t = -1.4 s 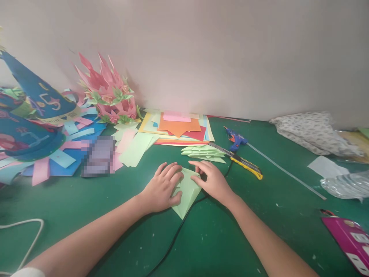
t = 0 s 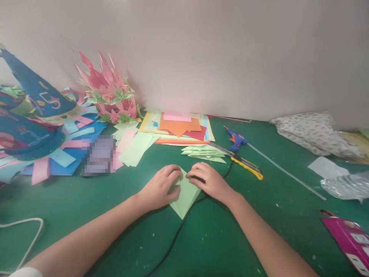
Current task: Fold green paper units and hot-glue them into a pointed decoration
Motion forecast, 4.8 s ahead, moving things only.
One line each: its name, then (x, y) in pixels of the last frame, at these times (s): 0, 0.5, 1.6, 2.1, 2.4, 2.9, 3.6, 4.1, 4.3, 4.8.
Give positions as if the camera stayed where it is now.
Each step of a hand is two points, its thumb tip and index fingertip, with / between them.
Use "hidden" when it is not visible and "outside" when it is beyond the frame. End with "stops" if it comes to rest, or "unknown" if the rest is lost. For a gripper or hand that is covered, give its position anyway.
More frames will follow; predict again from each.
left hand: (177, 187)/(184, 178) (168, 170)/(167, 162) (170, 168)/(170, 165) (170, 171)/(175, 172) (169, 174)/(174, 177) (169, 175)/(174, 178) (169, 175)/(174, 179) (169, 177)/(175, 179) (167, 177)/(174, 178) (172, 176)/(176, 177)
right hand: (190, 179)/(185, 179) (193, 180)/(186, 182) (193, 179)/(183, 171) stops

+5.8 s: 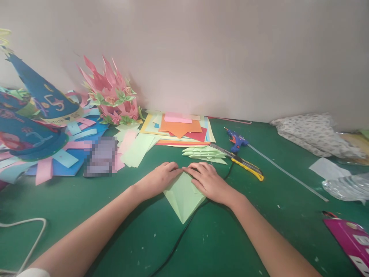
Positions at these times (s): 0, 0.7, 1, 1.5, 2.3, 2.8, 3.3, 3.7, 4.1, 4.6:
light green origami paper: (184, 195) (183, 194) (183, 194) (185, 195) (185, 183) (182, 177) (184, 176) (186, 186) stops
left hand: (173, 176)/(184, 172) (173, 177)/(164, 176) (174, 178)/(172, 178) (175, 202)/(180, 189) (175, 181)/(173, 181) (172, 172)/(172, 173) (171, 173)/(167, 174) (167, 179)/(177, 184) (163, 188)/(182, 182) (183, 190)/(179, 182)
right hand: (193, 179)/(182, 169) (193, 179)/(184, 169) (193, 179)/(184, 167) (193, 179)/(183, 172) (198, 173)/(195, 162) (196, 178)/(195, 172) (196, 176)/(193, 170) (203, 178)/(194, 182) (201, 181)/(188, 185) (198, 179)/(190, 183)

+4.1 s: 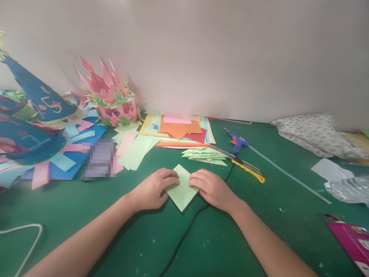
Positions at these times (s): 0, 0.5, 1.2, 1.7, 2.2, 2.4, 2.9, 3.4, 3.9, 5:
light green origami paper: (182, 189) (184, 191) (185, 191) (182, 187) (180, 187) (178, 186) (179, 185) (179, 174) stops
left hand: (162, 191)/(182, 185) (183, 193)/(178, 185) (185, 199)/(179, 181) (183, 195)/(177, 179) (181, 197)/(178, 178) (177, 202)/(179, 177) (179, 205)/(176, 185) (166, 176)/(167, 171) (164, 177)/(163, 180) (171, 178)/(166, 171)
right hand: (201, 184)/(188, 188) (197, 182)/(189, 186) (202, 182)/(201, 188) (208, 182)/(205, 187) (188, 186)/(182, 186) (189, 189)/(184, 188) (189, 192)/(183, 187) (194, 177)/(189, 176) (191, 175)/(186, 174) (188, 176)/(185, 170)

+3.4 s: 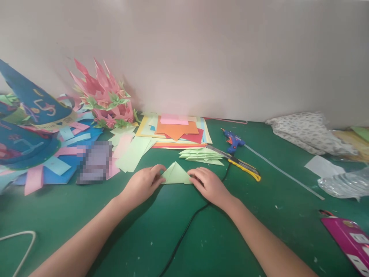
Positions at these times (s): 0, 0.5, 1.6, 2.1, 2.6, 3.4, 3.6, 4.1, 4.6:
light green origami paper: (176, 175) (174, 176) (174, 176) (177, 178) (189, 181) (190, 179) (190, 179) (190, 179) (186, 185)
left hand: (163, 177)/(164, 172) (161, 178)/(161, 181) (169, 179)/(164, 172) (170, 179)/(171, 165) (178, 182)/(175, 174) (173, 174)/(170, 174) (171, 172)/(169, 172) (173, 175)/(168, 178) (178, 185)/(176, 174)
right hand: (191, 177)/(186, 176) (189, 175)/(184, 175) (186, 176)/(183, 170) (186, 179)/(184, 174) (192, 167)/(192, 172) (194, 165)/(193, 170) (195, 165)/(194, 170) (194, 166)/(193, 171) (187, 172)/(187, 176)

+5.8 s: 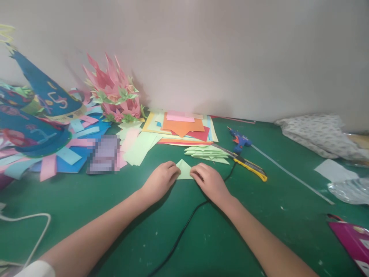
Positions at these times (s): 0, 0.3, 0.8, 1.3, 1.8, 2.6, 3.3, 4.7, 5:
left hand: (178, 173)/(181, 177) (183, 176)/(179, 173) (184, 177)/(179, 173) (177, 170)/(177, 165) (177, 171)/(179, 163) (177, 170)/(178, 175) (176, 175)/(178, 178) (196, 161)/(204, 147) (197, 154)/(200, 151)
right hand: (192, 173)/(191, 177) (186, 176)/(190, 179) (196, 175)/(194, 176) (191, 171)/(188, 166) (192, 172)/(190, 168) (192, 174)/(190, 178) (193, 176)/(190, 178) (187, 183)/(181, 177) (189, 180)/(182, 175)

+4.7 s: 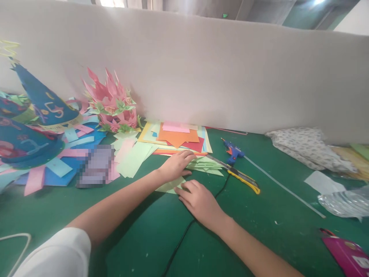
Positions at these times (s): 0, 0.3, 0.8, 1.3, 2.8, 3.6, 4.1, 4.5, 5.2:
light green origami paper: (173, 186) (174, 184) (193, 169) hidden hidden hidden hidden hidden hidden
stack of folded green paper units: (205, 165) (205, 165) (206, 164) (204, 166) (197, 163) (197, 162) (197, 163) (200, 161) (196, 167)
left hand: (191, 172)/(198, 159) (191, 166)/(194, 162) (189, 161)/(194, 161) (194, 166)/(195, 167) (174, 178)/(181, 172) (175, 179)/(182, 174) (177, 179)/(185, 166) (170, 192)/(174, 180) (165, 188)/(171, 176)
right hand: (181, 196)/(175, 189) (183, 193)/(177, 188) (195, 179)/(192, 171) (195, 178)/(188, 178) (200, 171)/(195, 163) (203, 169)/(198, 170) (193, 178)/(186, 175) (201, 178)/(193, 169) (203, 174)/(193, 162)

